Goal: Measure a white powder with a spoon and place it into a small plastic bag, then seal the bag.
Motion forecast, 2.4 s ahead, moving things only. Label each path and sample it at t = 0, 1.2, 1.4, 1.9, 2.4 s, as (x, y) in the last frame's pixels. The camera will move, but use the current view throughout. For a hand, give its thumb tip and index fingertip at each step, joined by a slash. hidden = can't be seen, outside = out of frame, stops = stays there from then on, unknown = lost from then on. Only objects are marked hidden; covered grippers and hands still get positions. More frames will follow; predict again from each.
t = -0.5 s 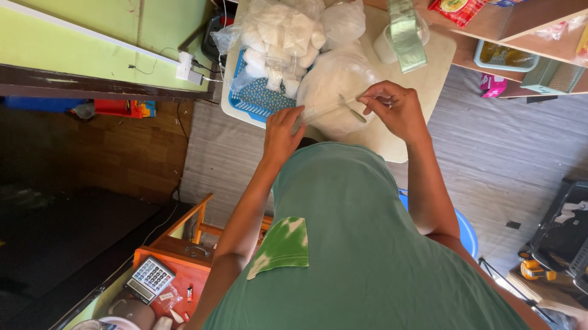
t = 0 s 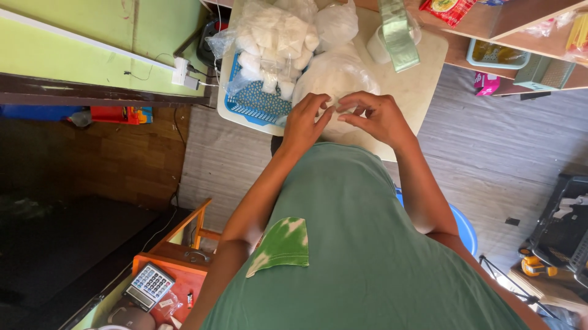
small clear plastic bag: (333, 110) (299, 105) (300, 109) (329, 131) hidden
metal spoon: hidden (342, 95) (341, 93) (358, 93) (361, 75)
left hand: (332, 109)/(328, 99) (306, 103)/(297, 99) (309, 108)/(299, 101) (320, 129)/(325, 122) (330, 92)/(333, 90)
right hand: (341, 120)/(341, 107) (344, 94)/(350, 93) (344, 90)/(344, 87) (374, 92)/(370, 92) (383, 74)/(378, 73)

